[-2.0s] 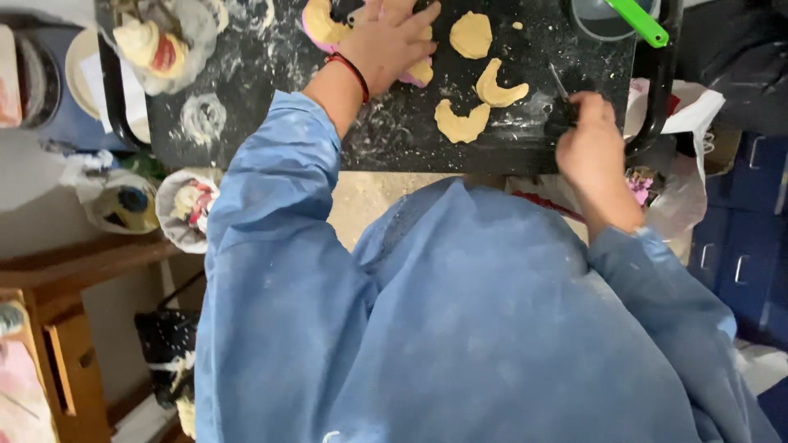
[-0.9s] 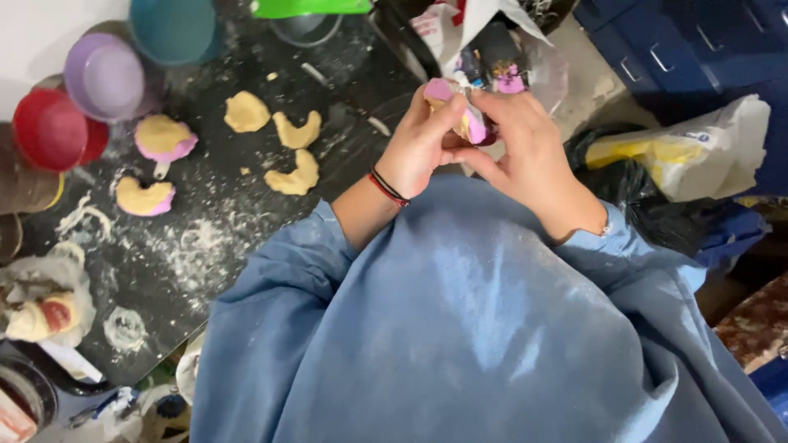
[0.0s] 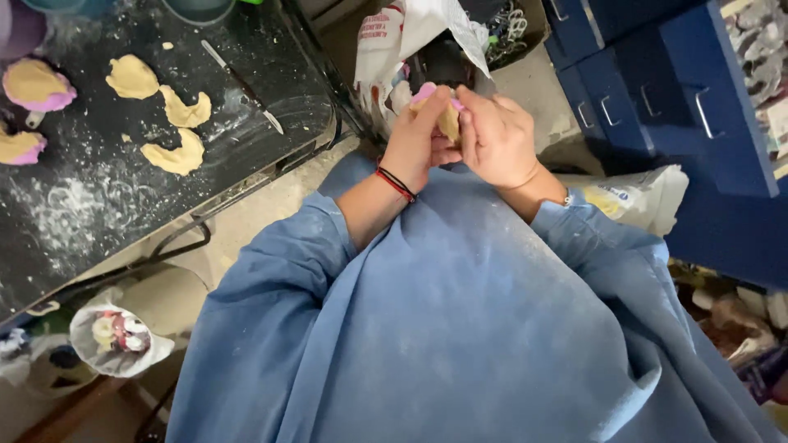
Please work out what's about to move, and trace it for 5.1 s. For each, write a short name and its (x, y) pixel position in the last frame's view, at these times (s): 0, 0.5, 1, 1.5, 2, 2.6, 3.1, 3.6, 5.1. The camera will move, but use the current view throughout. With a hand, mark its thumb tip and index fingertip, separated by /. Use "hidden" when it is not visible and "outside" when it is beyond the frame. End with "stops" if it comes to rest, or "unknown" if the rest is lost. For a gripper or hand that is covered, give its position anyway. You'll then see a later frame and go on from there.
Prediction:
metal dental tray with pink horseshoe impression: (437, 101) (424, 92) (410, 85) (502, 79) (464, 149) (436, 168) (435, 188) (432, 184) (163, 146)
yellow horseshoe-shaped plaster dental cast: (446, 119) (413, 96) (407, 100) (401, 88) (419, 99) (419, 113) (419, 128) (420, 123) (101, 179)
left hand: (446, 91)/(449, 111) (444, 99)/(422, 80) (430, 122)/(417, 64) (399, 99)/(418, 49) (414, 84)/(438, 65) (407, 153)/(436, 86) (408, 174)/(447, 84) (407, 167)/(446, 89) (161, 140)/(176, 134)
right hand: (467, 114)/(462, 91) (469, 62)/(451, 73) (419, 78)/(408, 78) (547, 53)/(518, 57) (453, 98)/(438, 133) (412, 123)/(434, 155) (412, 150)/(429, 174) (416, 138)/(422, 165) (142, 71)/(151, 74)

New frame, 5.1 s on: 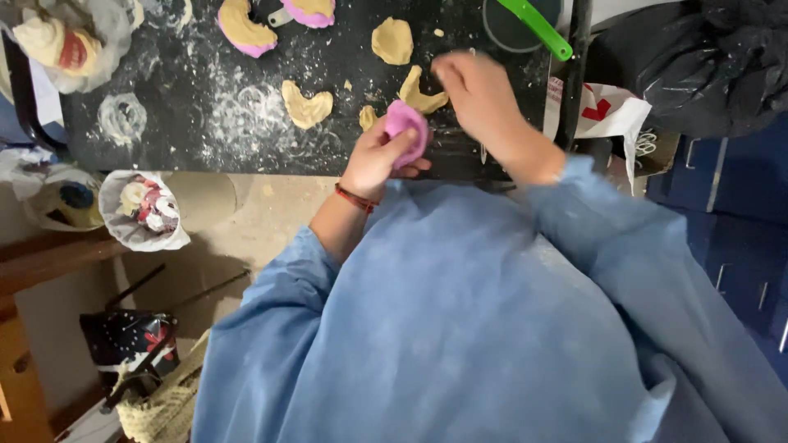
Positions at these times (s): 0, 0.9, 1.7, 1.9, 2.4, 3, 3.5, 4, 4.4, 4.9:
metal dental tray with pink horseshoe impression: (405, 132) (429, 120) (531, 112) (637, 171) (766, 272) (770, 247) (753, 226) (740, 190) (753, 189) (762, 211)
thin metal plaster knife: (483, 150) (483, 150) (597, 148) (690, 215) (766, 301) (760, 269) (755, 242) (752, 237) (751, 233) (777, 334)
left hand: (415, 130)/(417, 125) (439, 117)/(441, 111) (540, 89)/(545, 95) (661, 159)/(652, 160) outside/(771, 271) outside/(769, 244) (780, 214)/(769, 220) (775, 160)/(733, 199) outside/(775, 184) outside/(770, 225)
right hand: (440, 65)/(433, 66) (638, 186)/(622, 171) (588, 163)/(597, 155) (691, 220)/(679, 240) (774, 311)/(770, 344) (736, 274)/(734, 292) (753, 254)/(717, 263) (705, 247)/(703, 283) (747, 247)/(744, 240) (740, 255)/(714, 260)

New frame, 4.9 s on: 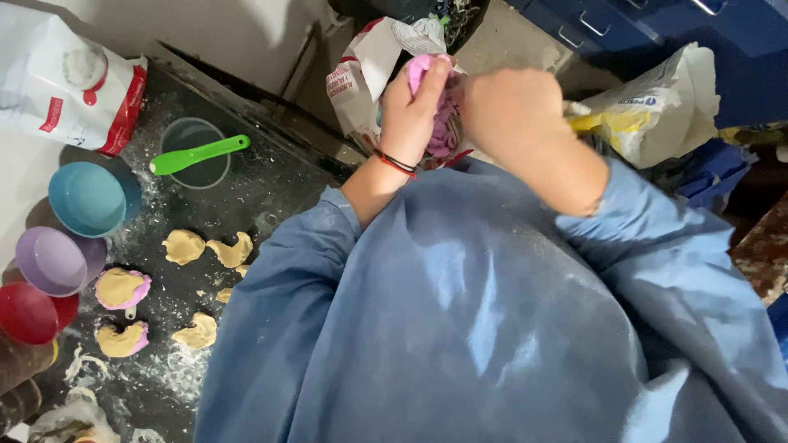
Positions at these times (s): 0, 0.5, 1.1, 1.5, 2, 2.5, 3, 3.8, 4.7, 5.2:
metal dental tray with pink horseshoe impression: (427, 76) (422, 86) (455, 120) (427, 73) (421, 77) (413, 101) (431, 125) (439, 105) (433, 90) (414, 61)
thin metal plaster knife: (571, 108) (448, 104) (585, 81) (581, 117) (523, 103) (475, 90) (472, 78) (474, 81) (567, 95) (557, 93)
left hand: (441, 63)/(453, 67) (386, 60)/(440, 55) (482, 89)/(472, 122) (404, 32)/(433, 48) (404, 51)/(424, 44) (394, 55)/(400, 54) (433, 94)/(446, 88) (432, 83)/(435, 71) (446, 89)/(445, 84) (381, 44)/(417, 35)
right hand: (476, 98)/(480, 110) (448, 110)/(466, 126) (452, 133)/(516, 112) (460, 118)/(504, 126) (460, 78)/(459, 86) (448, 105)/(455, 62) (437, 103)/(453, 91) (459, 88)/(456, 89) (459, 105)/(483, 111) (435, 128)/(477, 109)

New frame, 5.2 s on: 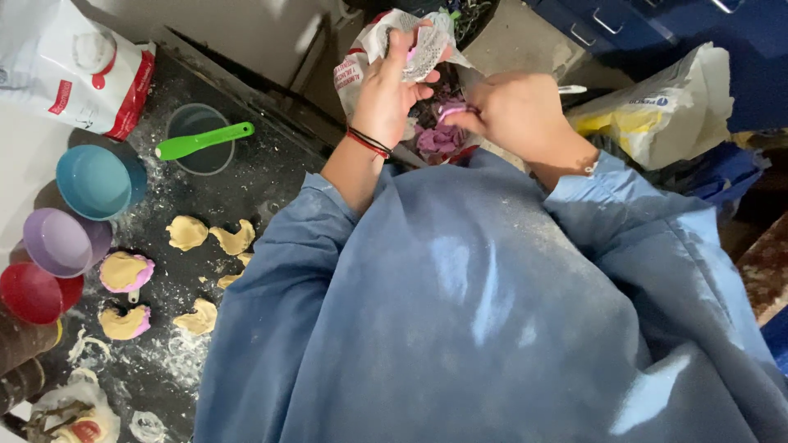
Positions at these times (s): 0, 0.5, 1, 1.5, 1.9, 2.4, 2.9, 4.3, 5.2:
metal dental tray with pink horseshoe impression: (425, 54) (461, 98) (453, 77) (467, 86) (470, 102) (430, 82) (455, 109) (449, 114) hidden
thin metal plaster knife: (569, 90) (503, 61) hidden hidden hidden (561, 99) hidden hidden (605, 52)
left hand: (393, 35)/(429, 28) (476, 140)/(464, 34) (435, 79)/(443, 60) (443, 80)/(454, 82) (449, 89)/(463, 87) (418, 70)/(429, 75) (449, 82)/(438, 103) (468, 108)/(432, 112) (467, 134)/(457, 127)
right hand: (443, 122)/(487, 105) (470, 62)/(499, 88) (491, 83)/(483, 59) (473, 153)/(491, 95) (467, 157)/(469, 131) (456, 101)/(479, 114) (461, 141)/(492, 104) (466, 93)/(470, 109) outside/(598, 19)

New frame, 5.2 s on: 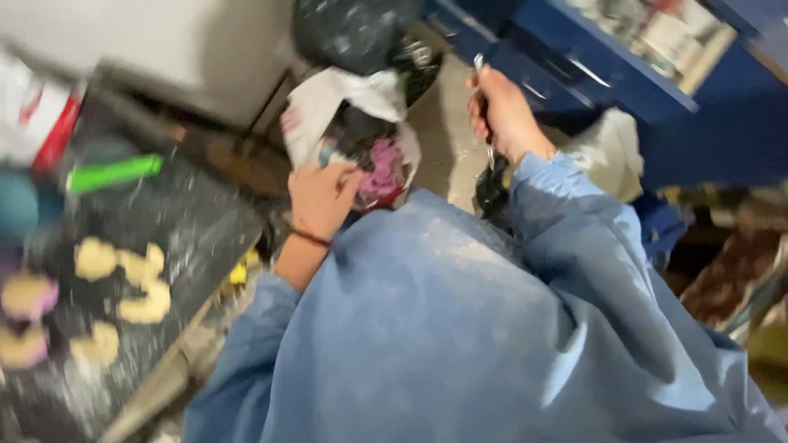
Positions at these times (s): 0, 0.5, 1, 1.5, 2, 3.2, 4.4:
thin metal plaster knife: (485, 111) (373, 142) (184, 217) (180, 222) stops
metal dental tray with round pink impression: (34, 300) (39, 300) (43, 300) (35, 311) (160, 266) (333, 154) (267, 122)
yellow round plaster dental cast: (25, 295) (24, 301) (24, 306) (23, 311) (138, 281) (326, 168) (256, 129)
left hand: (361, 175)/(355, 169) (256, 226)/(253, 214) (34, 314)/(33, 290) (26, 321)/(26, 293) (194, 284)/(151, 242) (329, 162)/(314, 141) (238, 119)/(248, 105)
right hand: (485, 66)/(470, 84) (365, 163)/(373, 159) (191, 243)/(160, 232) (163, 270)/(132, 262) (138, 303)/(151, 270) (349, 133)/(342, 125) (335, 147)/(335, 140)

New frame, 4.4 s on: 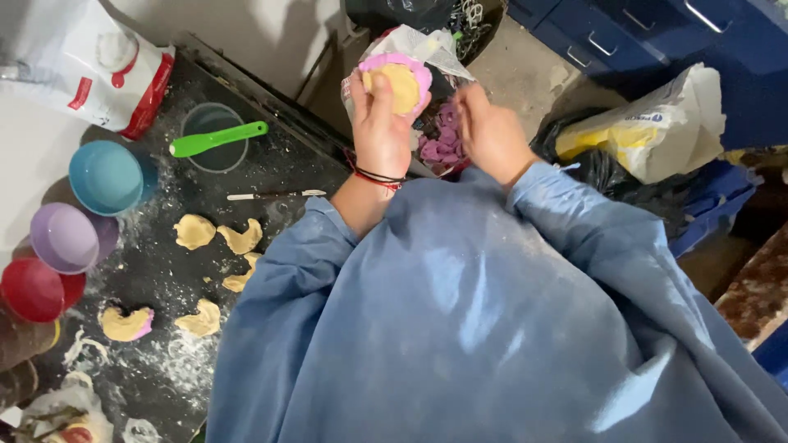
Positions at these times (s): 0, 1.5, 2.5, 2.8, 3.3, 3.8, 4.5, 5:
thin metal plaster knife: (276, 194) (276, 194) (276, 194) (276, 194) (276, 194) (276, 194) (276, 194) (260, 194)
metal dental tray with round pink impression: (399, 81) (448, 134) (511, 146) (496, 156) (531, 155) (470, 158) (265, 286) (205, 334)
yellow round plaster dental cast: (394, 89) (435, 137) (435, 117) (461, 107) (482, 121) (284, 265) (161, 386) (149, 399)
left hand: (376, 78)/(377, 64) (461, 144)/(443, 108) (450, 134)/(444, 89) (473, 134)/(451, 86) (497, 139)/(470, 76) (290, 257)/(265, 246) (192, 357)/(148, 364) (218, 347)/(188, 324)
right hand: (460, 108)/(459, 101) (474, 112)/(453, 116) (517, 77)/(507, 124) (479, 105)/(487, 136) (518, 100)/(521, 138) (456, 123)/(450, 135) (280, 277)/(275, 269) (274, 224)/(251, 205)

